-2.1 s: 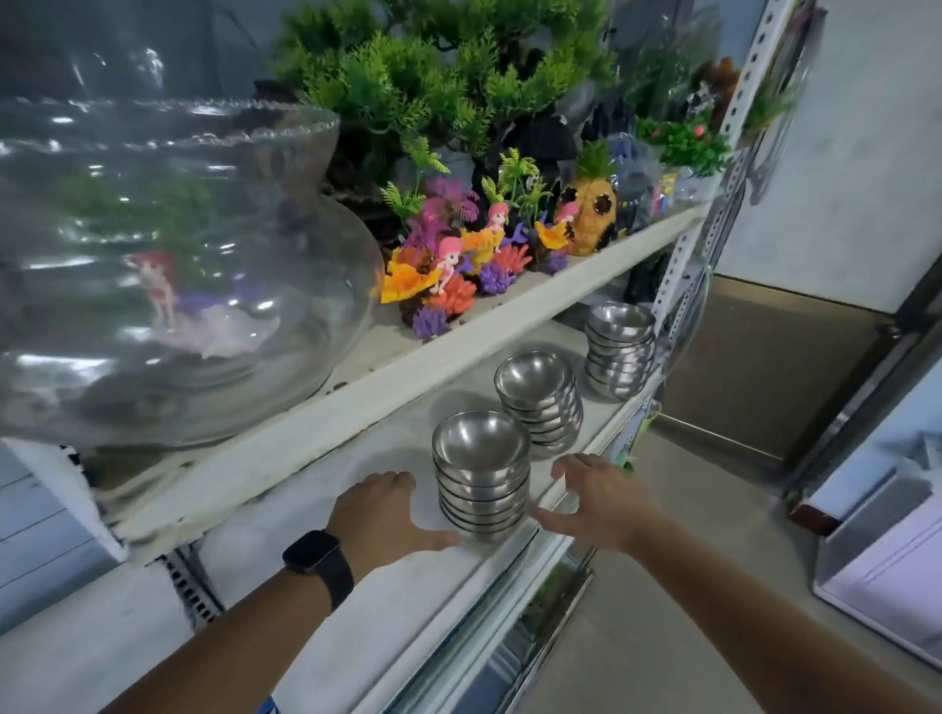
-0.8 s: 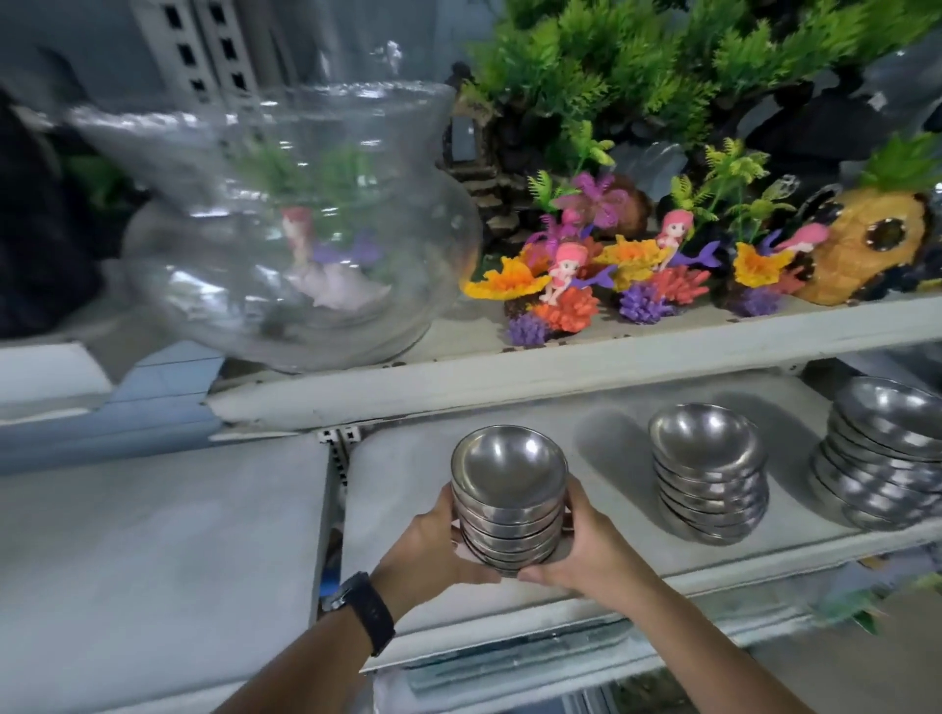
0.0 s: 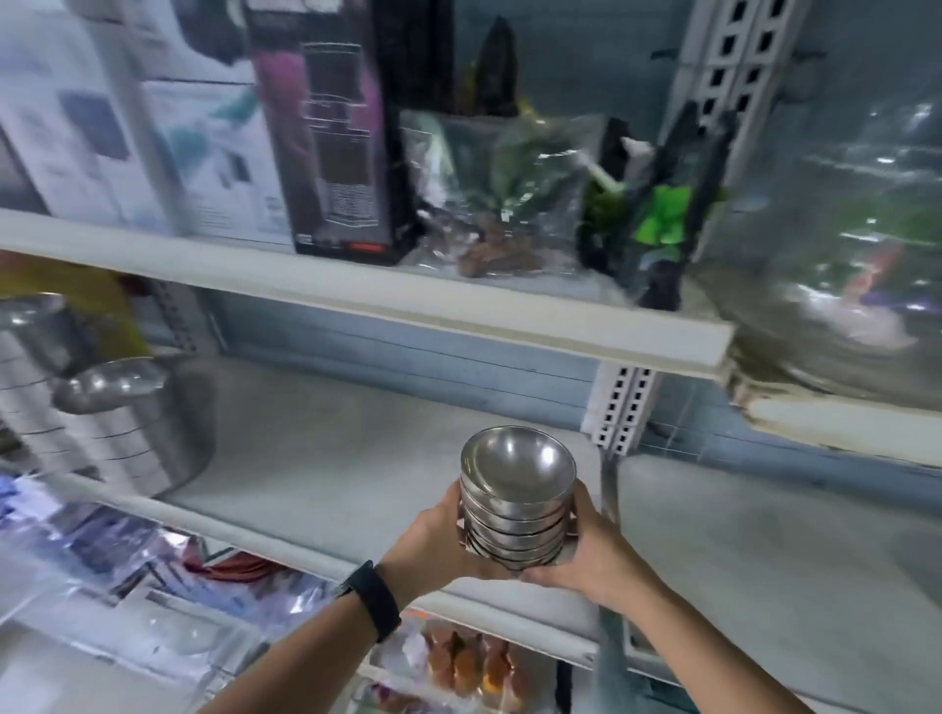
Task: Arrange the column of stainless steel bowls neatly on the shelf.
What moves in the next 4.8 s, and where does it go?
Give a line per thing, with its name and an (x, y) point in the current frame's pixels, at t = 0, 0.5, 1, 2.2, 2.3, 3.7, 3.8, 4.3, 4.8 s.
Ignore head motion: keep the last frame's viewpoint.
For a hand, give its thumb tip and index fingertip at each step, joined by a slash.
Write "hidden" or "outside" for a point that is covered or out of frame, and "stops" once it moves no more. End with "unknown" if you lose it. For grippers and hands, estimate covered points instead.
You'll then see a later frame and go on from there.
stack of small steel bowls: (517, 496) (322, 470) (256, 425) (250, 451) stops
left hand: (514, 575)/(485, 487) (304, 545)/(294, 459) (247, 484)/(233, 422) (220, 511)/(224, 464) (220, 509)/(223, 464) (217, 513)/(234, 465) stops
right hand: (514, 578)/(552, 468) (305, 552)/(358, 456) (240, 489)/(285, 409) (225, 514)/(291, 443) (226, 514)/(289, 442) (220, 506)/(283, 451) (229, 508)/(284, 455) (221, 513)/(275, 467) (211, 516)/(279, 458)

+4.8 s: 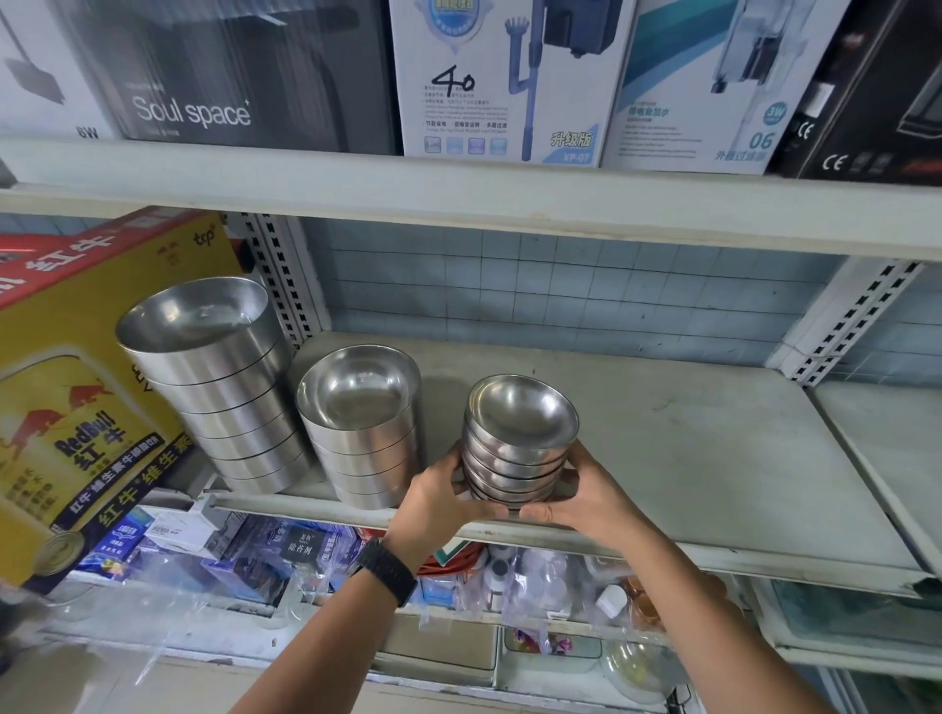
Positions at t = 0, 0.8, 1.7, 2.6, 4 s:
stack of small steel bowls: (518, 439) (516, 438) (514, 440) (514, 442) (539, 435)
left hand: (506, 514)/(480, 453) (512, 505)/(481, 443) (517, 496)/(467, 415) (528, 504)/(450, 400) outside
right hand: (516, 518)/(537, 442) (515, 495)/(540, 419) (518, 492)/(545, 397) (517, 498)/(548, 396) outside

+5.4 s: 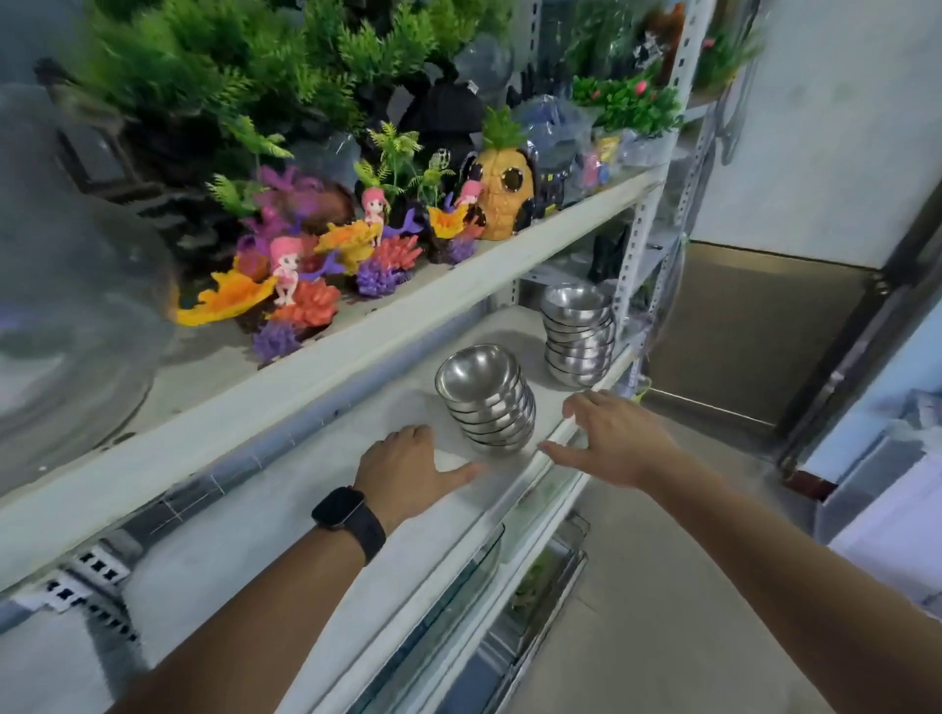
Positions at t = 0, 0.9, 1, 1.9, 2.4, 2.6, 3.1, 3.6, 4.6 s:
stack of small steel bowls: (486, 397) (487, 397) (489, 399) (348, 536) outside outside outside outside outside
left hand: (482, 464)/(429, 440) (515, 450)/(466, 389) (515, 448)/(462, 394) (419, 573)/(307, 566) outside outside unknown
right hand: (541, 444)/(568, 414) (526, 435)/(511, 354) (528, 442)/(505, 361) (430, 561)/(358, 483) outside outside outside outside outside

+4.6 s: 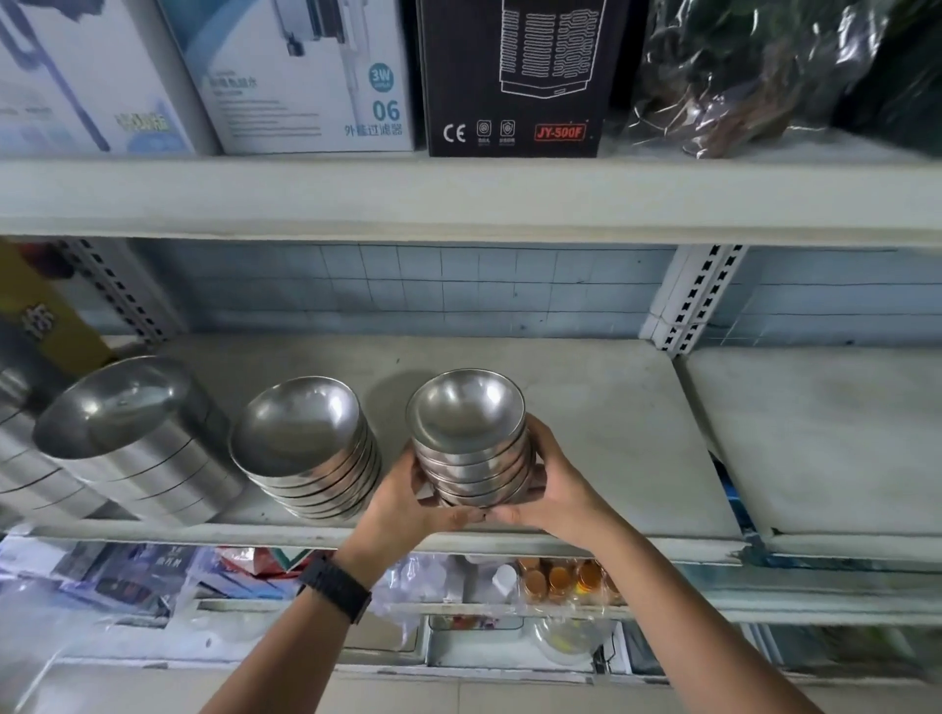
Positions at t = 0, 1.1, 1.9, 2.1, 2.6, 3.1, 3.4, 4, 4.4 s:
left hand: (479, 523)/(443, 452) (474, 528)/(439, 442) (475, 523)/(441, 438) (475, 522)/(441, 435) (477, 523)/(439, 419) (472, 520)/(430, 421) stops
right hand: (488, 519)/(511, 417) (479, 516)/(506, 426) (484, 517)/(505, 436) (480, 518)/(497, 432) (488, 521)/(496, 449) (468, 520)/(494, 436) stops

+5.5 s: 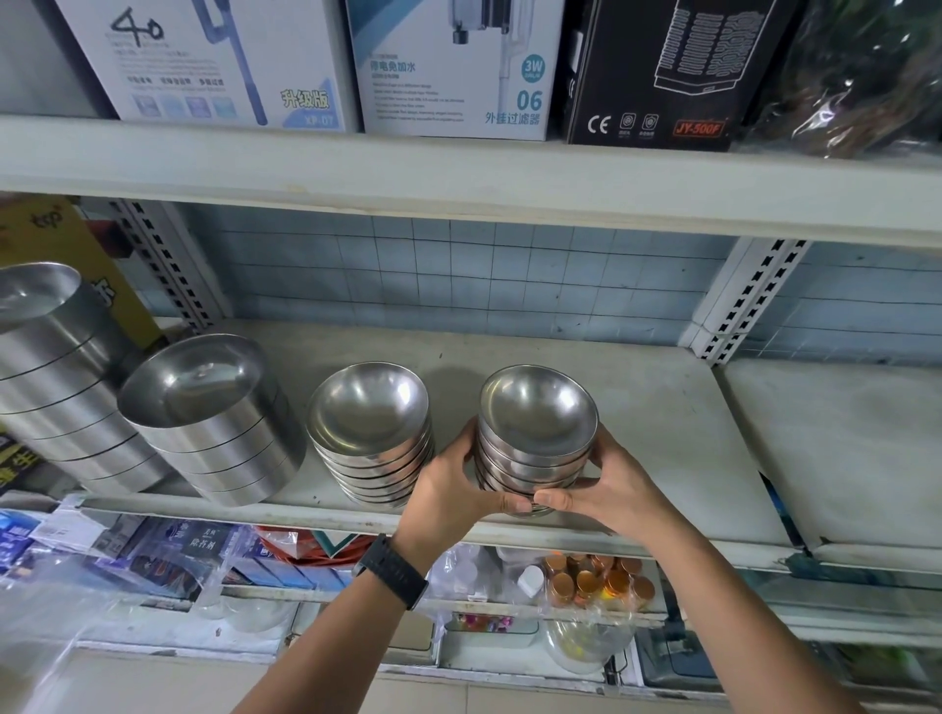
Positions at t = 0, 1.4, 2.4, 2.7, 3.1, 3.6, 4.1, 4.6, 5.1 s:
left hand: (536, 508)/(496, 424) (523, 516)/(477, 422) (513, 523)/(456, 442) (498, 496)/(450, 510) (584, 405)/(529, 340) (736, 429)/(683, 351) outside/(904, 394) outside outside
right hand: (533, 500)/(557, 417) (520, 516)/(560, 415) (533, 531)/(556, 427) (591, 496)/(601, 401) (669, 431)/(680, 387) (881, 488)/(899, 436) outside outside outside

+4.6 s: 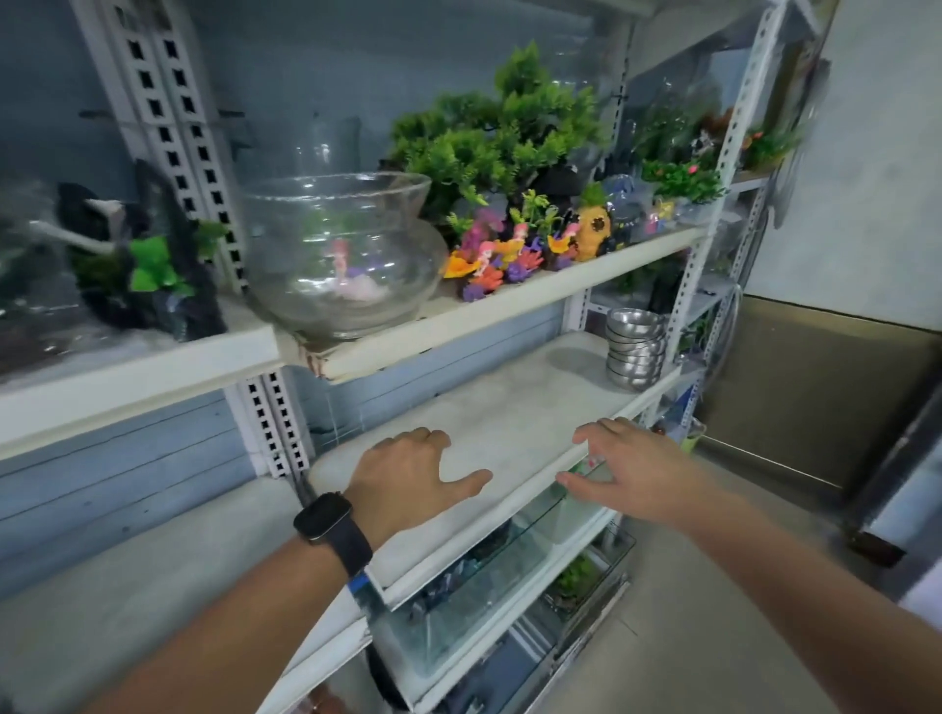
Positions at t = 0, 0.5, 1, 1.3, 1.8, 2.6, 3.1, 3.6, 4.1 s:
stack of small steel bowls: (634, 347) (634, 347) (634, 347) (634, 347) (634, 347) (636, 344) (622, 346) (581, 367) (532, 409)
left hand: (487, 468)/(450, 436) (564, 408)/(533, 384) (607, 368)/(576, 353) (638, 357)/(604, 340) (659, 353)/(619, 352) (670, 368)/(627, 333) (664, 368)/(608, 351) (633, 387)/(580, 374) (585, 437)/(525, 416)
right hand: (560, 471)/(574, 435) (617, 411)/(633, 397) (652, 366)/(663, 361) (683, 348)/(689, 350) (697, 334)/(694, 336) (668, 368)/(646, 326) (662, 366)/(636, 328) (627, 388)/(590, 347) (594, 427)/(541, 381)

